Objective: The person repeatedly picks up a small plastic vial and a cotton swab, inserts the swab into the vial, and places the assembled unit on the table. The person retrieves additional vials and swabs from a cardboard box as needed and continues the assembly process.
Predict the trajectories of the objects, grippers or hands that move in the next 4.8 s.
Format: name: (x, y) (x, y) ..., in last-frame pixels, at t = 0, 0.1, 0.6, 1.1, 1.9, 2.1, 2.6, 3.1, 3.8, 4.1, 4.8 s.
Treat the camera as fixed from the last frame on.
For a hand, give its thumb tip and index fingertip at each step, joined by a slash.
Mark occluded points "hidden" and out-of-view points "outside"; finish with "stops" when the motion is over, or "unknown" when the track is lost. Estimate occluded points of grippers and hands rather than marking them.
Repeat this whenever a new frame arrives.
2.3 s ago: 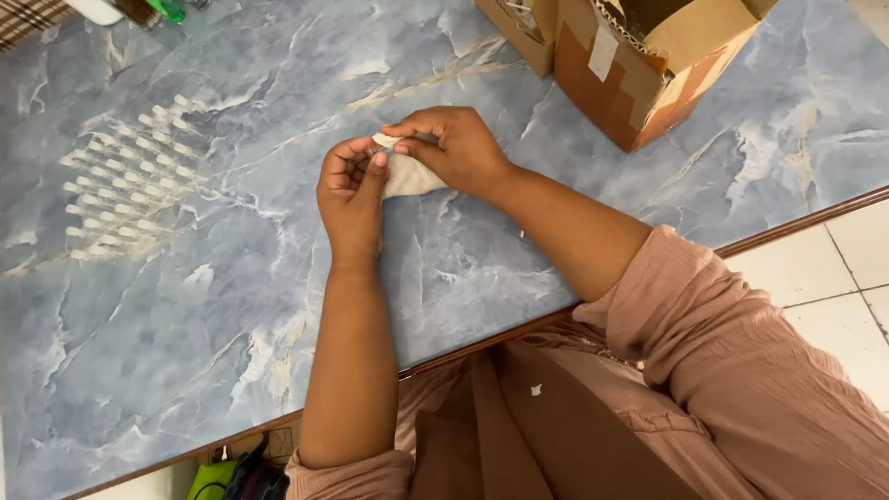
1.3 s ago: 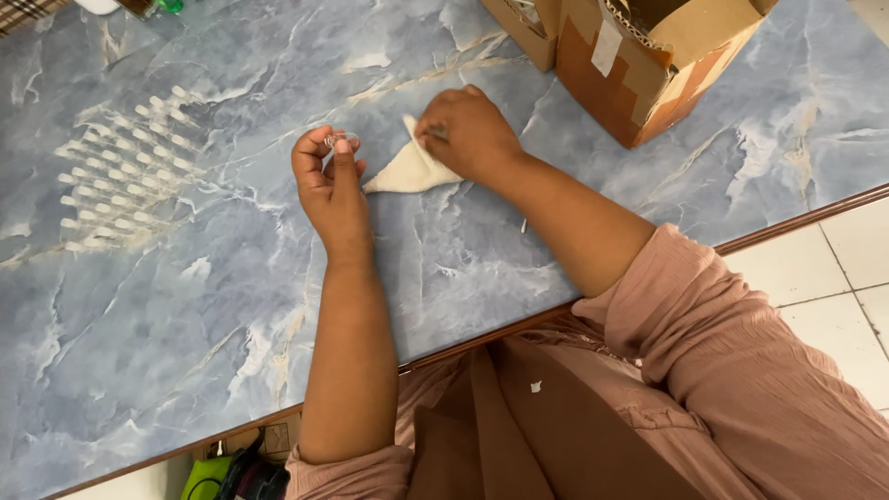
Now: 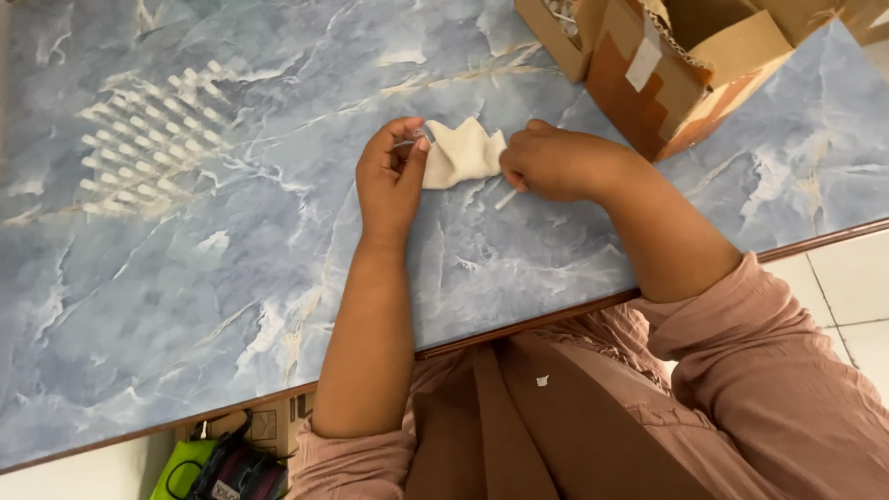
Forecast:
small clear vial: (408, 139) (400, 141) (388, 136) (402, 137) (410, 135) (408, 133) (410, 134) (411, 137) (411, 137) (410, 137) (386, 134)
white cotton swab: (510, 196) (488, 186) (409, 114) (413, 118) (419, 124) (417, 122) (421, 124) (425, 129) (428, 130) (430, 127) (438, 150)
left hand: (421, 140)/(420, 123) (412, 138)/(412, 121) (404, 138)/(394, 114) (411, 140)/(406, 124) (417, 142)/(409, 124) (414, 141)/(408, 123) (415, 144)/(411, 125) (416, 144)/(412, 126) (415, 146)/(413, 127) (415, 145)/(412, 126) (397, 138)/(386, 121)
right hand: (531, 184)/(531, 195) (508, 170)/(509, 177) (430, 117)/(423, 121) (445, 111)/(441, 118) (432, 121)/(433, 121) (434, 118)/(438, 118) (438, 122)/(442, 123) (440, 124)/(442, 125) (445, 122)/(452, 125) (444, 121)/(451, 123) (455, 146)/(454, 147)

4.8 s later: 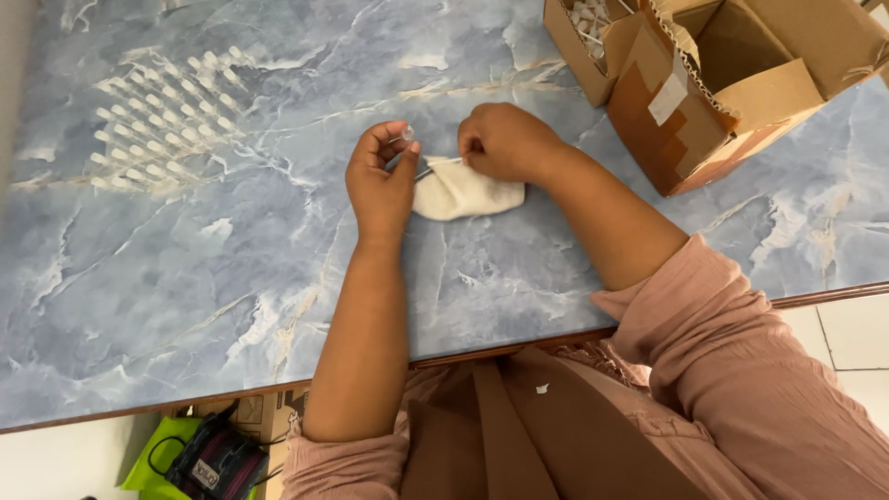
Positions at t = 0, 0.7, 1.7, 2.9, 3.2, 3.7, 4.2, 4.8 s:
small clear vial: (401, 140) (422, 138) stops
left hand: (412, 146)/(403, 127) (430, 147)/(425, 126) (428, 146)/(397, 107) (567, 33)/(568, 19) (556, 48)/(551, 10) (586, 64)/(579, 41) (580, 16)/(585, 19) (577, 10)/(576, 16)
right hand: (470, 158)/(468, 159) (459, 151)/(448, 137) (459, 148)/(450, 134) outside (612, 26)/(607, 32) (614, 14)/(604, 33) (628, 33)/(620, 31) (629, 31)/(612, 32)

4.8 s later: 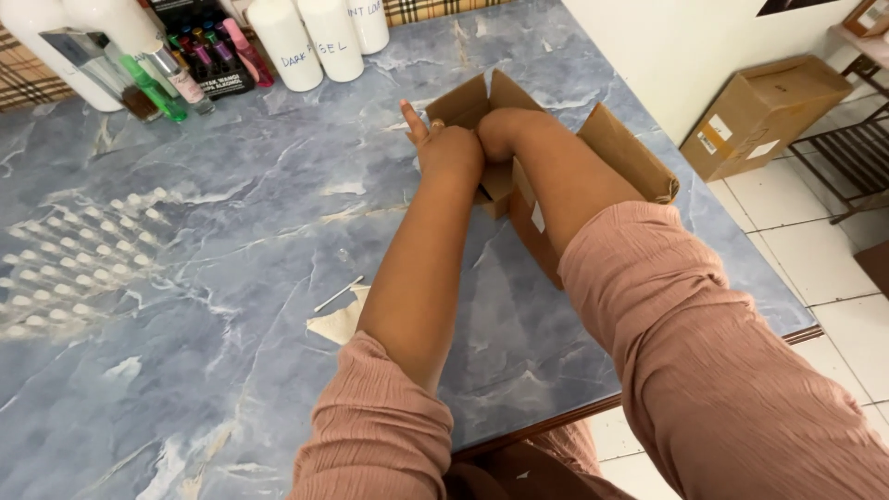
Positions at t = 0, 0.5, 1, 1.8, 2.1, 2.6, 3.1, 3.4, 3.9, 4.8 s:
white cloth: (340, 321) (340, 321) (340, 321) (340, 321) (340, 321) (340, 321) (383, 330) (374, 331) (369, 320) (374, 327)
small white spray cap: hidden hidden hidden (343, 211) (343, 274) (348, 292) (324, 292) (323, 290) (341, 298) (344, 300)
left hand: (459, 151)/(463, 151) (456, 160)/(466, 161) (447, 114)/(455, 114) (336, 219)/(335, 207) (341, 286)/(338, 278) (345, 300)/(341, 292) (326, 296)/(322, 288) (321, 293)/(317, 285) (340, 303)/(336, 294) (338, 304)/(338, 295)
right hand: (506, 161)/(495, 160) (504, 163)/(490, 158) (466, 123)/(458, 123) (349, 215)/(372, 234) (357, 270)/(353, 271) (360, 288)/(354, 287) (372, 321)/(367, 315) (352, 317)/(355, 318) (351, 295)/(346, 293) (355, 302)/(352, 299)

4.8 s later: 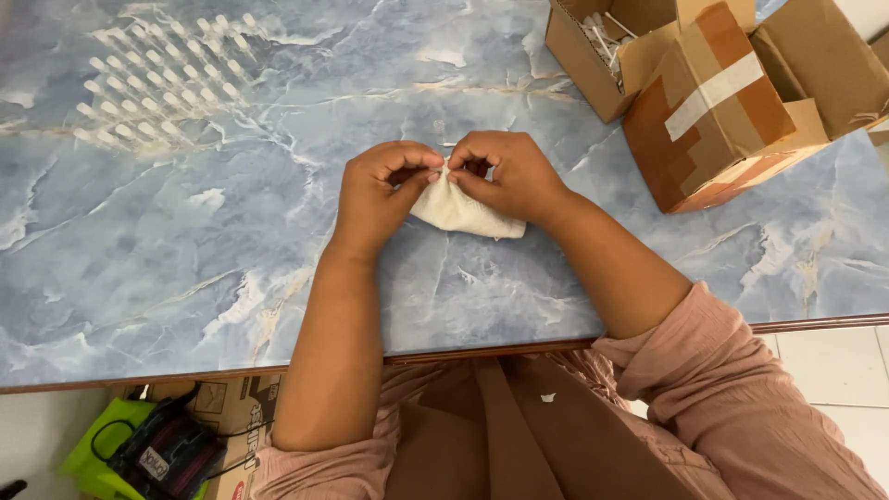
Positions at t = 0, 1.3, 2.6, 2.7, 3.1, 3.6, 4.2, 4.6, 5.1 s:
white cotton swab: hidden hidden (471, 163) (471, 164) (461, 144) (448, 162) stops
small white spray cap: (443, 168) (442, 166) (425, 158) (426, 161) (424, 160) (428, 167) stops
left hand: (436, 170)/(440, 160) (441, 170)/(436, 154) (436, 165)/(435, 144) (439, 166)/(436, 144) (435, 167)/(430, 144) (440, 176)/(439, 154) stops
right hand: (452, 173)/(450, 169) (449, 173)/(449, 166) (485, 157)/(487, 159) (486, 158)/(490, 161) (472, 141)/(475, 146) (459, 161)/(458, 155) (458, 165)/(463, 169) (459, 162)/(462, 164) (457, 161)/(457, 165)

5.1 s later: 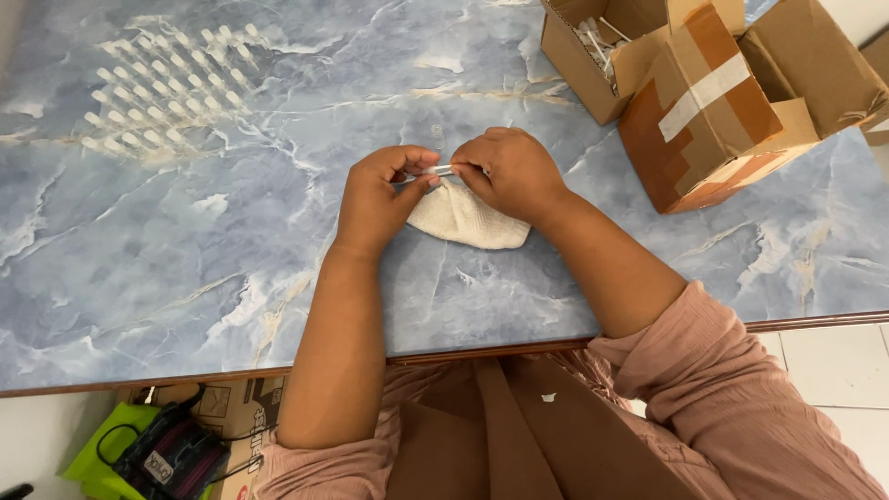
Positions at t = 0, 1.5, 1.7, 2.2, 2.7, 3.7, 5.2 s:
white cotton swab: (444, 168) (473, 185) stops
small white spray cap: (428, 171) (456, 101) (453, 96) (445, 109) (432, 115) (422, 107) (440, 96)
left hand: (438, 179)/(437, 158) (435, 128)/(424, 98) (444, 145)/(433, 106) (438, 140)/(442, 118) (437, 139)/(442, 135) (438, 130)/(435, 108) (426, 123)/(447, 127)
right hand: (455, 164)/(455, 168) (458, 101)/(460, 100) (457, 101)/(451, 89) (449, 111)/(437, 96) (436, 118)/(427, 111) (450, 139)/(444, 82) (431, 128)/(433, 87)

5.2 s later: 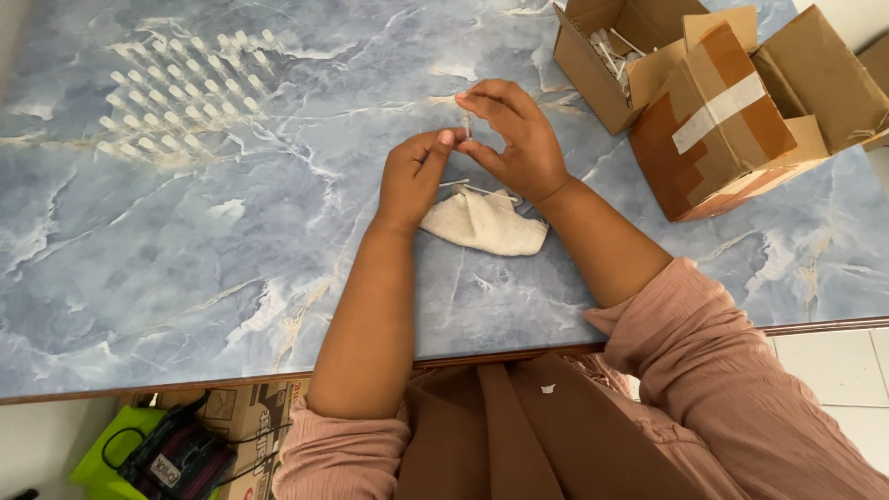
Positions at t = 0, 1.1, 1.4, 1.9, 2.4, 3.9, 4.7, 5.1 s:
small clear vial: (467, 131) (475, 125) (475, 123) (468, 138) (476, 110) (232, 141) stops
small white spray cap: (464, 108) (477, 103) (474, 103) (461, 124) (472, 95) (225, 131) stops
left hand: (450, 134)/(468, 137) (444, 130)/(470, 136) (460, 136)/(473, 139) (462, 147)/(469, 146) (465, 157)/(474, 144) (247, 176)/(225, 144) (238, 185)/(222, 152) (238, 188)/(224, 157)
right hand: (455, 139)/(459, 100) (469, 131)/(472, 92) (468, 133)/(471, 93) (466, 151)/(452, 113) (472, 116)/(470, 90) (231, 143)/(220, 131) (227, 152)/(218, 130) (223, 155)/(233, 127)

